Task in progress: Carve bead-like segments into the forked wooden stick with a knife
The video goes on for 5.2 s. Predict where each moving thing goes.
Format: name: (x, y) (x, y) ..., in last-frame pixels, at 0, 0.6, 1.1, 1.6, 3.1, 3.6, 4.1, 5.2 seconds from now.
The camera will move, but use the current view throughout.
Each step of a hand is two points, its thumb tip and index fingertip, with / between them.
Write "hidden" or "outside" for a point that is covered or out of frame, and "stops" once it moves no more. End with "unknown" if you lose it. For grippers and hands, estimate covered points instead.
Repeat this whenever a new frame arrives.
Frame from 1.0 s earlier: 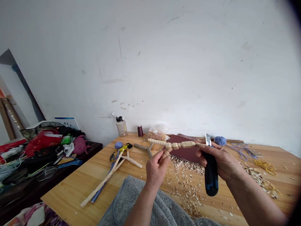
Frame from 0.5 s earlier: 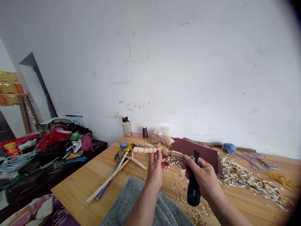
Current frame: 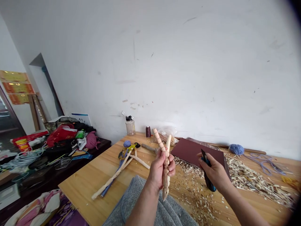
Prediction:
carved forked wooden stick: (166, 163) (174, 171) (178, 175) (178, 177) (175, 175) (176, 176) (178, 180) (179, 180)
blue and black utility knife: (208, 171) (202, 169) (208, 171) (208, 174) (206, 172) (208, 173) (208, 176) (209, 172)
left hand: (165, 152)/(167, 150) (176, 158)/(180, 159) (181, 161)/(182, 161) (183, 162)/(184, 162) (181, 162)/(182, 164) (183, 163)/(183, 164) (183, 163)/(184, 168) (183, 165)/(184, 163)
right hand: (198, 158)/(198, 156) (193, 164)/(185, 156) (197, 168)/(184, 158) (196, 169)/(183, 157) (192, 168)/(183, 160) (196, 170)/(183, 158) (193, 171)/(183, 159) (196, 169)/(183, 158)

